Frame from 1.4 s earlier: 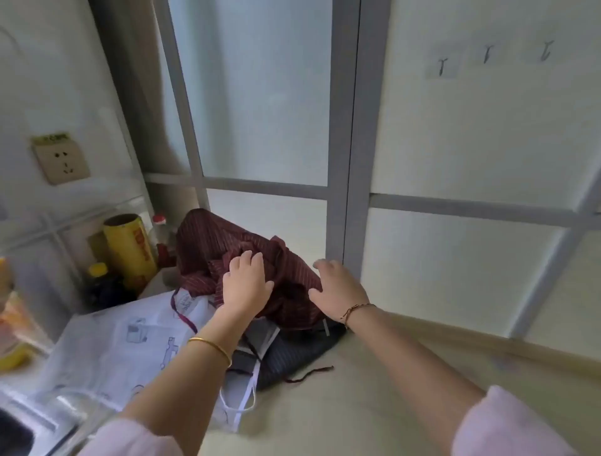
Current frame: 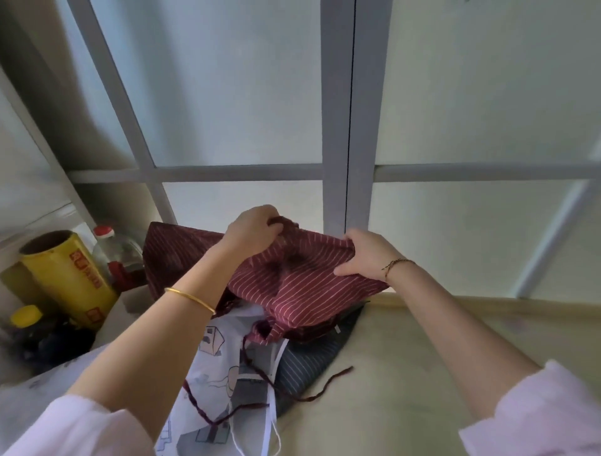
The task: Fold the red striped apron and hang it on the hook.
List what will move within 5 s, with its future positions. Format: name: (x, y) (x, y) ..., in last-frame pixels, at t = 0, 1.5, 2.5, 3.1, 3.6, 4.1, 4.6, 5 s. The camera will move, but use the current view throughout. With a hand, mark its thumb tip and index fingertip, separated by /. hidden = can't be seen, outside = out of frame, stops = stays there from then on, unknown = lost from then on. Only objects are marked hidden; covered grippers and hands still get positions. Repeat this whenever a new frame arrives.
red striped apron: (277, 277) outside outside outside (537, 441) (522, 438) (511, 414) (524, 406)
left hand: (278, 221)/(277, 224) outside outside (521, 298)/(526, 240) (483, 393)/(467, 362) outside/(468, 393) (437, 340)/(422, 311) (426, 297)/(420, 284)
right hand: (333, 269)/(344, 255) outside outside outside outside (564, 390)/(554, 372) (530, 342)/(526, 334) (596, 357)/(594, 342)

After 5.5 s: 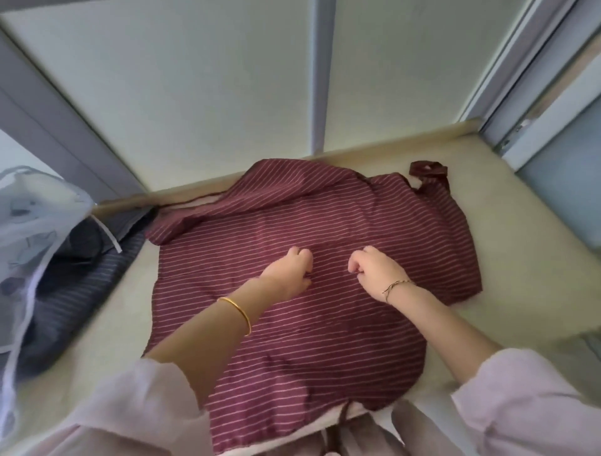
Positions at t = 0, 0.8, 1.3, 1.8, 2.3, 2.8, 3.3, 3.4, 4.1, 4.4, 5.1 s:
red striped apron: (315, 287) (335, 308) (355, 368) (305, 301) (306, 301) (300, 309) (297, 308) (295, 309) (277, 294) (275, 284) (276, 255)
left hand: (308, 279)/(309, 267) (307, 375)/(306, 370) outside/(279, 447) (229, 278)/(226, 264) (264, 252)/(259, 241) (246, 263)/(238, 245) (236, 263)/(246, 251) (238, 267)/(251, 256) (170, 247)/(171, 250) (175, 230)/(170, 224) (175, 206)/(167, 200)
right hand: (363, 270)/(349, 270) (378, 396)/(364, 346) (433, 403)/(415, 404) (340, 217)/(333, 199) (309, 236)/(312, 247) (281, 236)/(258, 224) (284, 241)/(276, 231) (279, 248)/(271, 239) (279, 224)/(281, 214) (301, 206)/(303, 208) (308, 165)/(312, 153)

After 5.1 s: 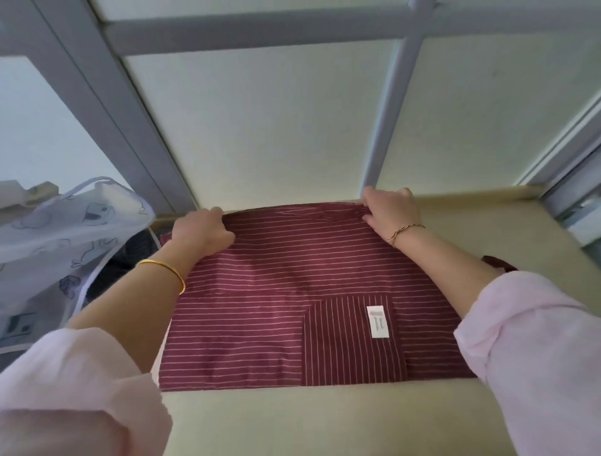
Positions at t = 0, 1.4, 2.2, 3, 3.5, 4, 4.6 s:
red striped apron: (315, 296) (305, 325) (324, 325) (326, 325) (318, 326) (316, 323) (325, 320)
left hand: (226, 231)/(220, 224) (210, 261)/(213, 239) (317, 266)/(311, 238) (299, 245)/(296, 240) (262, 250)/(267, 238) (290, 270)/(289, 251) (390, 288)/(392, 275)
right hand: (360, 211)/(366, 199) (348, 233)/(348, 237) (427, 186)/(420, 182) (364, 231)/(368, 241) (368, 237)/(371, 236) (328, 274)/(328, 257) (427, 294)/(419, 286)

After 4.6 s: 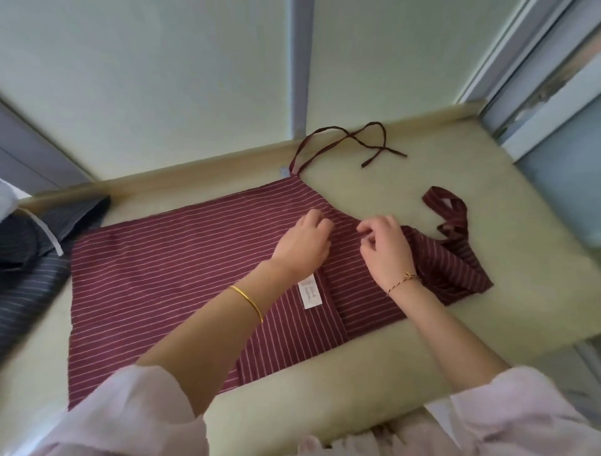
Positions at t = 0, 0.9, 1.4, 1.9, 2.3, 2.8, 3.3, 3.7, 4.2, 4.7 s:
red striped apron: (263, 282) (295, 284) (305, 282) (309, 286) (300, 283) (309, 281) (305, 282) (309, 281) (324, 278) (331, 277)
left hand: (328, 235)/(330, 221) (455, 228)/(460, 235) (490, 244)/(473, 241) (483, 268)/(451, 244) (473, 261)/(466, 262) (478, 245)/(469, 246) (486, 269)/(490, 270) (457, 230)/(457, 228) (458, 259)/(438, 232) (482, 273)/(453, 226)
right hand: (366, 236)/(358, 228) (467, 253)/(457, 266) (471, 248)/(473, 244) (518, 188)/(527, 179) (500, 232)/(493, 230) (477, 261)/(475, 269) (485, 265)/(476, 254) (492, 223)/(497, 203) (561, 129)/(557, 124) (574, 112)/(568, 99)

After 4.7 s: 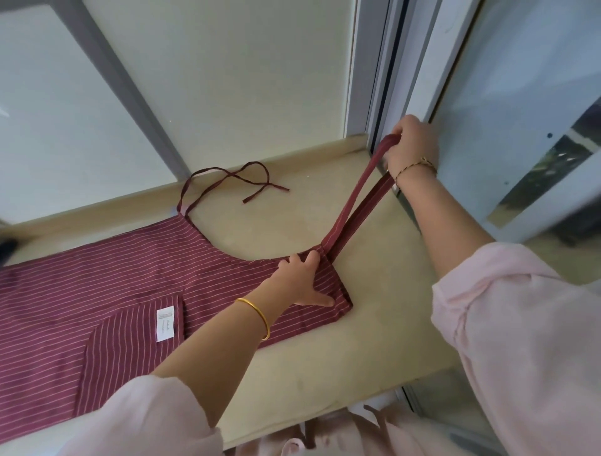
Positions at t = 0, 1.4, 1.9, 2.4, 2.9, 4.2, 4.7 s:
red striped apron: (155, 310) (145, 317) (148, 313) (148, 311) (155, 313) (165, 334) (166, 332)
left hand: (330, 305)/(317, 257) (204, 237)/(205, 224) (210, 291)/(211, 280) (215, 282)/(207, 289) (116, 256)/(122, 237) outside/(27, 393) (97, 396)/(123, 376)
right hand: (399, 146)/(393, 134) (317, 259)/(327, 243) (333, 259)/(327, 242) (297, 261)/(301, 262) (209, 229)/(205, 223) (199, 347)/(191, 321) (245, 422)/(254, 405)

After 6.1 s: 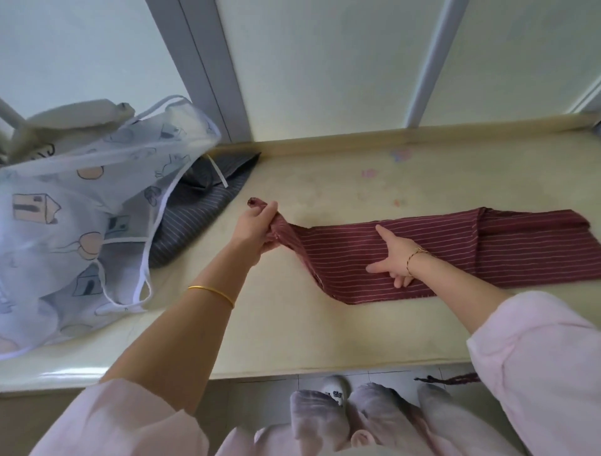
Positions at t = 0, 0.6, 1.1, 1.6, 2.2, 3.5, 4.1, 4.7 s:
red striped apron: (423, 256) (492, 245) (450, 256) (440, 250) (440, 268) (450, 257) (442, 262) (451, 256)
left hand: (275, 203)/(279, 214) (553, 187)/(547, 193) (418, 239)/(395, 236) (424, 232)/(418, 239) (437, 234)/(413, 244) (437, 210)/(429, 206) (451, 214)/(474, 178) (450, 242)/(456, 245)
right hand: (365, 269)/(378, 225) (524, 238)/(509, 218) (519, 248)/(519, 241) (531, 209)/(528, 215) (532, 217)/(535, 229) (531, 211)/(525, 196) (514, 243)/(517, 207) (510, 242)/(502, 216)

